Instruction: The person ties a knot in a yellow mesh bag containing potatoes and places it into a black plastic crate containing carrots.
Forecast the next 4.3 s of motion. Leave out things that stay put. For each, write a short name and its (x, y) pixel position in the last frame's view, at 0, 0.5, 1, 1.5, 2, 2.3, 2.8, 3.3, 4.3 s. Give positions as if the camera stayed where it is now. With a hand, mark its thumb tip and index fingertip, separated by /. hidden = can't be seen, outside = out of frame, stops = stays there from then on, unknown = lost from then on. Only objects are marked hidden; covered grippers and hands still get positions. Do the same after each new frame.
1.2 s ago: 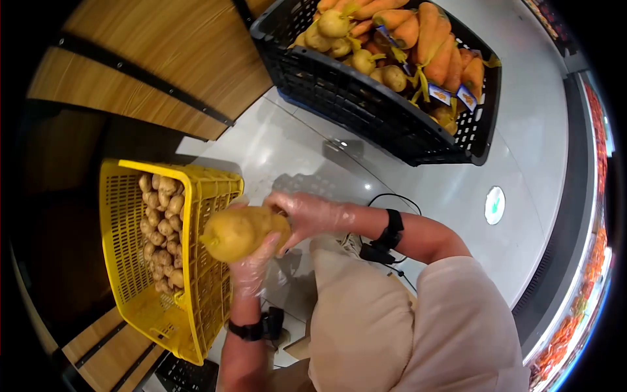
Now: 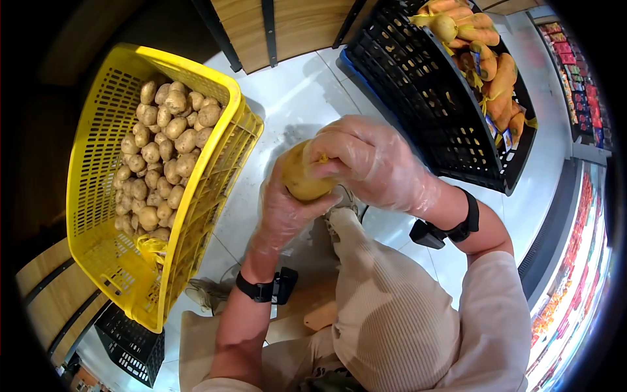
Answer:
yellow mesh bag of potatoes: (304, 172) (416, 103) (573, 103) (545, 137) (537, 112) (510, 105) (485, 121) (478, 119) (486, 121)
left hand: (337, 194)/(310, 147) (312, 192)/(283, 139) (308, 192)/(291, 157) (308, 189)/(300, 163) (311, 187)/(304, 165) (312, 187)/(305, 166) (312, 189)/(306, 172) (308, 189)/(303, 174) (294, 210)/(286, 188)
right hand: (316, 171)/(315, 152) (463, 88)/(469, 79) unknown

